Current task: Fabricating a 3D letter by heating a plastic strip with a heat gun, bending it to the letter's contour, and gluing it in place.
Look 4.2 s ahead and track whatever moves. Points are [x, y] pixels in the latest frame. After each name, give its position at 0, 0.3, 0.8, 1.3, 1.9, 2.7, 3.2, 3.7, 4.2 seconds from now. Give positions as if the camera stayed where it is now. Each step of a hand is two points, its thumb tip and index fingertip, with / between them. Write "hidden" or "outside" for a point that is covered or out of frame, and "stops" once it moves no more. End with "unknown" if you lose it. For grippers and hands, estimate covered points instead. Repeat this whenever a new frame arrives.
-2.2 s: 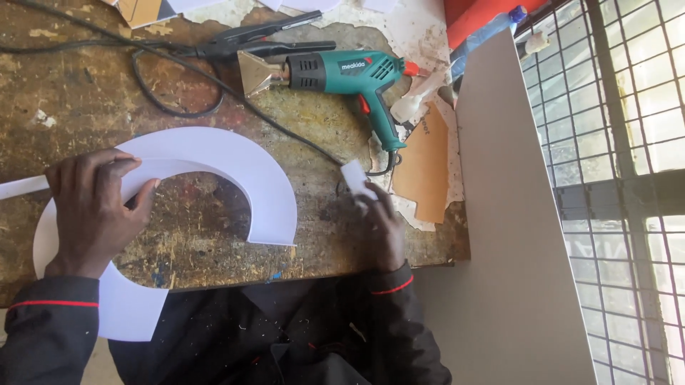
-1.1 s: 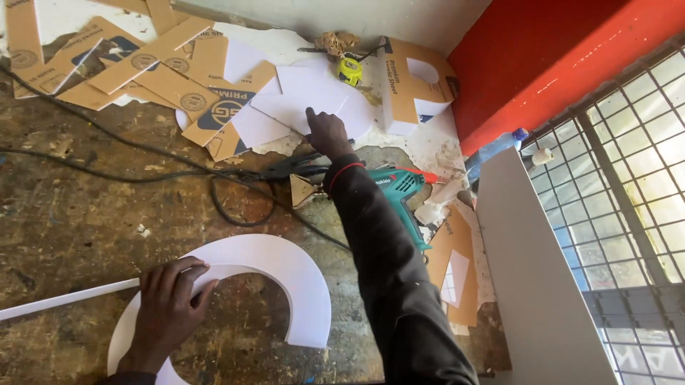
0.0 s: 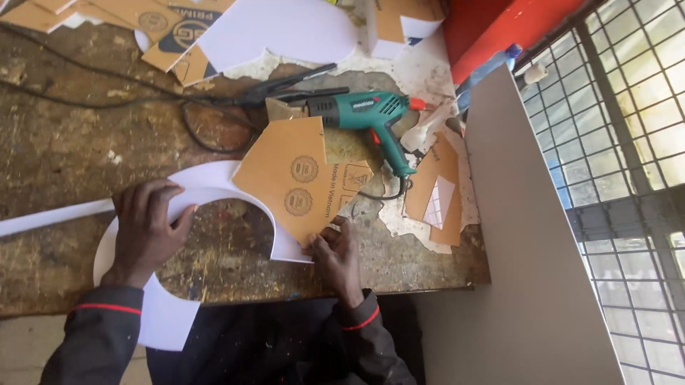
white C-shaped plastic letter: [209, 176] [209, 192] [200, 199] [191, 197] [195, 194] stops
long white plastic strip: [187, 195] [187, 205] [183, 210] [187, 210] [190, 209] stops
brown paper-backed offcut with ISO stamps: [300, 180] [303, 218] [291, 235] [283, 223] [294, 228] stops
teal heat gun: [362, 110] [362, 110] [362, 110] [362, 110] [362, 109] [346, 140] stops
left hand: [190, 204]/[180, 192] [186, 214]/[176, 198] [188, 223]/[181, 206] stops
right hand: [313, 235]/[322, 221] [284, 282]/[297, 267] [303, 299]/[310, 321] [287, 283]/[282, 236] [373, 145]/[395, 119] [360, 166]/[380, 146] [363, 169]/[380, 150] [360, 170]/[379, 151] [366, 172]/[383, 144]

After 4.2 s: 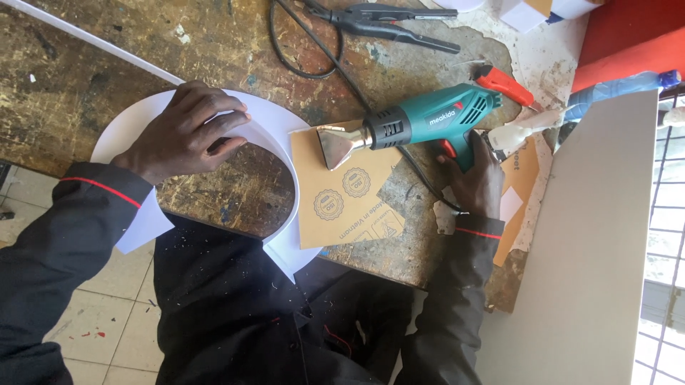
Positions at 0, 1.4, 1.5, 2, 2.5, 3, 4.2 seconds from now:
left hand: [240, 139]/[247, 120] [243, 134]/[245, 118] [243, 134]/[244, 119] [243, 134]/[243, 120] [242, 135]/[243, 121] [247, 135]/[244, 120] [245, 119]/[216, 119]

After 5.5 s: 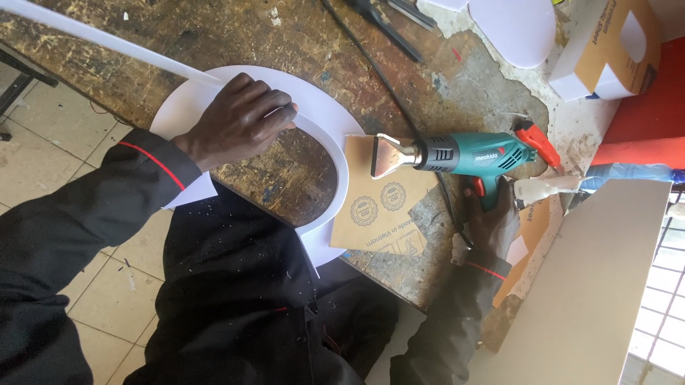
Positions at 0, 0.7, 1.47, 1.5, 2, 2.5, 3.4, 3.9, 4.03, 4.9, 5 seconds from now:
brown paper-backed offcut with ISO stamps: [380, 200] [380, 200] [380, 200] [380, 200] [380, 200] [380, 200] [386, 186] [396, 182] stops
teal heat gun: [478, 154] [478, 155] [478, 153] [478, 154] [492, 146] [514, 117] stops
left hand: [286, 121]/[295, 114] [283, 120]/[286, 116] [296, 123]/[284, 113] [296, 122]/[284, 113] [290, 123]/[283, 119] [289, 122]/[282, 122] [294, 117]/[282, 119] [293, 114]/[282, 121] [293, 114]/[282, 121] [295, 115]/[284, 119] [296, 116]/[287, 118]
right hand: [467, 188]/[498, 176] [464, 186]/[495, 176] [473, 186]/[486, 188] [474, 185]/[487, 189] [488, 163]/[490, 186] [501, 155]/[523, 147] [346, 200]/[351, 162] [373, 181]/[338, 177] [353, 184]/[323, 181] [345, 187]/[327, 180] [359, 184]/[328, 167]

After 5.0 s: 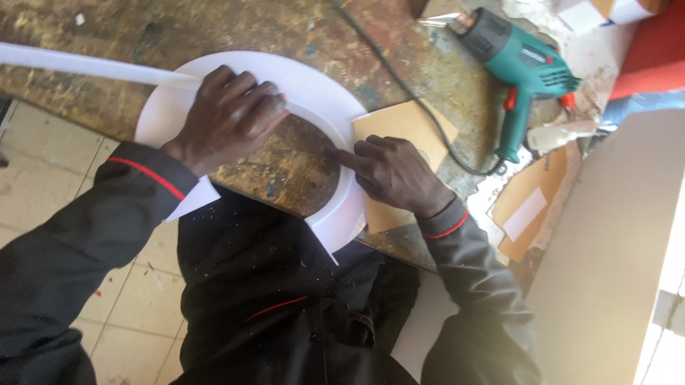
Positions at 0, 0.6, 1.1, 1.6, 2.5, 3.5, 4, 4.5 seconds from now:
brown paper-backed offcut with ISO stamps: [405, 144] [405, 144] [405, 144] [394, 153] [410, 139] [467, 118] stops
small white glue bottle: [549, 138] [549, 138] [482, 170] [374, 188] [361, 136] [420, 185] [371, 185] [372, 182]
right hand: [362, 160]/[326, 148] [547, 154]/[586, 147] [465, 170]/[465, 169] [363, 193]/[369, 165] [349, 144]/[351, 119] [412, 191]/[416, 171] [354, 184]/[367, 173] [354, 182]/[364, 170]

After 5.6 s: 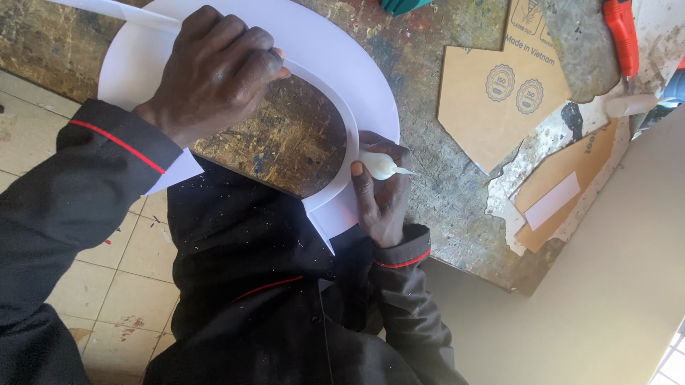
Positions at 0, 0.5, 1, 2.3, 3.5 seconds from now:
white C-shaped plastic letter: [295, 30] [292, 28] [294, 29] [282, 45] [288, 45]
long white plastic strip: [293, 68] [292, 68] [286, 68] [264, 79] [266, 73]
small white glue bottle: [378, 166] [385, 156] [441, 95] [417, 97] [421, 133]
left hand: [286, 52]/[259, 71] [289, 64]/[263, 65] [282, 66]/[260, 69] [264, 78]/[243, 75] [272, 77]/[246, 69]
right hand: [357, 165]/[369, 151] [370, 167]/[369, 141] [425, 105]/[455, 89] [399, 105]/[407, 87] [398, 150]/[409, 124]

